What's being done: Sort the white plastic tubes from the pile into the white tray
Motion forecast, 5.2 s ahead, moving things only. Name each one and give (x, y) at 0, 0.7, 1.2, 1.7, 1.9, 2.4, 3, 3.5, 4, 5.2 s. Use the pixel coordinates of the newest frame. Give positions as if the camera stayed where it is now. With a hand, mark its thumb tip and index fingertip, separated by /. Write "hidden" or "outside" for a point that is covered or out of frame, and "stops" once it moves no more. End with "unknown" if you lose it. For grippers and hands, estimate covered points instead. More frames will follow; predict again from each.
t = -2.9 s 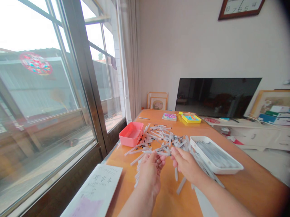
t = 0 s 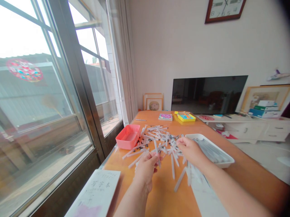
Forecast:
translucent white pen tube: (157, 152) (151, 150) (151, 151) (151, 153) (153, 153) (156, 153) (158, 153) (161, 154) (181, 154) (174, 147)
left hand: (160, 154)/(159, 158) (155, 152)/(154, 155) (156, 151)/(154, 155) (155, 151)/(152, 155) (157, 151)/(153, 155) (159, 152)/(155, 157) (159, 151)/(157, 157) (159, 150)/(160, 156) (162, 151)/(161, 149) (169, 154)/(165, 152)
right hand: (177, 143)/(176, 145) (170, 149)/(169, 150) (171, 156)/(168, 157) (168, 158)/(170, 161) (168, 158)/(169, 161) (169, 156)/(170, 160) (169, 157)/(169, 159) (170, 154)/(168, 159) (175, 151)/(175, 157) (177, 152)/(177, 156)

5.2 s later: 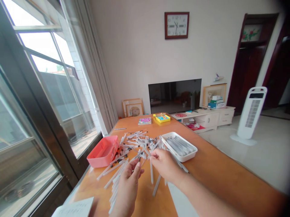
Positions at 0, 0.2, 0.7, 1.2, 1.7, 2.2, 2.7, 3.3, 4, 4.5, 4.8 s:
translucent white pen tube: (149, 153) (159, 137) (182, 141) hidden hidden hidden hidden hidden hidden hidden hidden
translucent white pen tube: hidden hidden hidden hidden hidden hidden hidden hidden (144, 158) (115, 162) (111, 164)
left hand: (142, 162)/(141, 160) (141, 163)/(140, 163) (140, 163)/(141, 165) (140, 163)/(141, 165) (140, 162)/(142, 166) (141, 162)/(141, 167) (137, 162)/(138, 167) (131, 162)/(132, 165) (133, 162)/(134, 164) (119, 161)/(121, 165) (116, 161)/(117, 165)
right hand: (151, 157)/(152, 161) (165, 144)/(164, 146) (187, 142)/(187, 145) (191, 141)/(188, 141) (177, 144)/(175, 140) (174, 147)/(172, 142) (174, 146)/(173, 141) (159, 164)/(160, 166) (152, 165)/(154, 169) (142, 160)/(141, 160) (142, 158)/(140, 160)

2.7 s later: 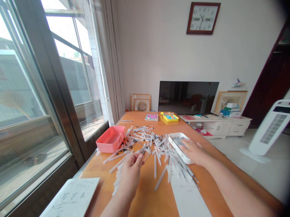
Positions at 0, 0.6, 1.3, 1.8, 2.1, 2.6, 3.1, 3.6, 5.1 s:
translucent white pen tube: hidden hidden (150, 152) (122, 150) (119, 151) (123, 151) (146, 161) (150, 160) (131, 155)
thin pen refill: hidden hidden hidden (140, 153) (139, 153) (148, 151) (163, 138) (162, 138) hidden
left hand: (144, 154)/(144, 159) (138, 153)/(139, 156) (140, 153)/(140, 155) (127, 149)/(128, 154) (123, 149)/(124, 153) (128, 149)/(128, 154) (149, 160)/(149, 165) (153, 163)/(151, 168) (136, 151)/(135, 157)
right hand: (181, 146)/(180, 141) (164, 161)/(165, 163) (157, 160)/(159, 164) (147, 153)/(146, 153) (147, 152)/(145, 153) (155, 149)/(153, 148) (164, 134)/(168, 126) (164, 132)/(166, 126) (158, 147)/(155, 146)

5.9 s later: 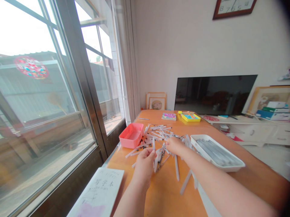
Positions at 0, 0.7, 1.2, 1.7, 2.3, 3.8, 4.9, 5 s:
translucent white pen tube: (154, 151) (165, 156) (167, 157) (175, 158) (177, 159) stops
left hand: (158, 150)/(158, 153) (168, 155)/(169, 158) (172, 158)/(172, 160) (178, 162)/(177, 165) (179, 164)/(178, 167) (176, 167)/(178, 171) (178, 167)/(178, 171) (179, 167)/(178, 172)
right hand: (168, 148)/(168, 150) (174, 158)/(173, 157) (175, 162)/(171, 164) (185, 148)/(182, 147) (185, 152)/(180, 151) (181, 149)/(190, 159) (182, 148)/(189, 159) (184, 147)/(187, 157)

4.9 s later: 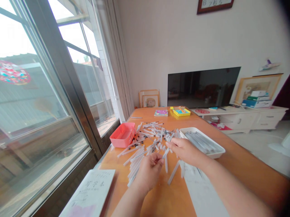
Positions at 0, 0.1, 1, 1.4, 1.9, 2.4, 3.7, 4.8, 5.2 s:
translucent white pen tube: (165, 154) (165, 154) (163, 161) (162, 154) (144, 149) (140, 149) (144, 150) (149, 152) (149, 151)
left hand: (164, 161)/(164, 165) (164, 160)/(165, 165) (165, 157)/(165, 166) (164, 158)/(162, 163) (147, 145)/(147, 151) (142, 144)/(143, 149) (146, 145)/(147, 150) (149, 148)/(150, 153) (150, 147)/(150, 152)
right hand: (167, 143)/(175, 152) (169, 141)/(172, 151) (166, 141)/(169, 149) (165, 139)/(168, 148) (170, 145)/(169, 147) (158, 148)/(159, 150) (157, 161)/(156, 165) (160, 159)/(157, 164) (158, 158)/(156, 164)

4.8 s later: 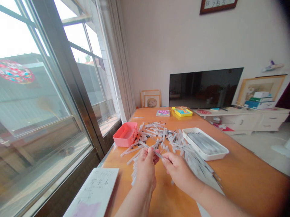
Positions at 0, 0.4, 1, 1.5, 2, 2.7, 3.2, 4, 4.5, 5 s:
translucent white pen tube: (153, 151) (152, 150) (168, 153) (161, 148) (162, 148) (190, 139) hidden hidden hidden hidden
left hand: (153, 147)/(153, 152) (154, 146)/(153, 151) (166, 158)/(171, 160) (150, 144)/(151, 145) (152, 145)/(152, 146) (149, 144)/(147, 143) (148, 144)/(147, 146) (146, 144)/(145, 146) (142, 144)/(141, 146) (137, 145)/(136, 145)
right hand: (163, 159)/(161, 163) (162, 158)/(160, 163) (171, 146)/(169, 145) (176, 142)/(174, 146) (175, 144)/(173, 148) (185, 143)/(184, 146) (201, 143)/(202, 146) (199, 143)/(199, 145) (180, 143)/(178, 144) (161, 148)/(158, 148)

